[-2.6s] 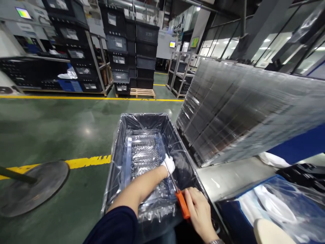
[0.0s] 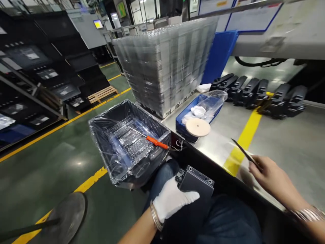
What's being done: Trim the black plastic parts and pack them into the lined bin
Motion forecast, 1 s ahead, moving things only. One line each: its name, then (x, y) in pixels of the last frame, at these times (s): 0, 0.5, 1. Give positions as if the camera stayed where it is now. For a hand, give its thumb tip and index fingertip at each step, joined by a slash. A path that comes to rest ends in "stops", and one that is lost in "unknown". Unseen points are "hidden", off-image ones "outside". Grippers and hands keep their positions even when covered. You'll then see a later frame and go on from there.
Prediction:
black plastic housing: (190, 203) (183, 193) (177, 195)
slim trimming knife: (247, 155) (232, 212) (240, 221)
left hand: (199, 194)/(197, 180) (177, 175)/(187, 173) (165, 168)/(182, 172)
right hand: (244, 158)/(246, 166) (238, 224)/(228, 211) (244, 234)/(231, 217)

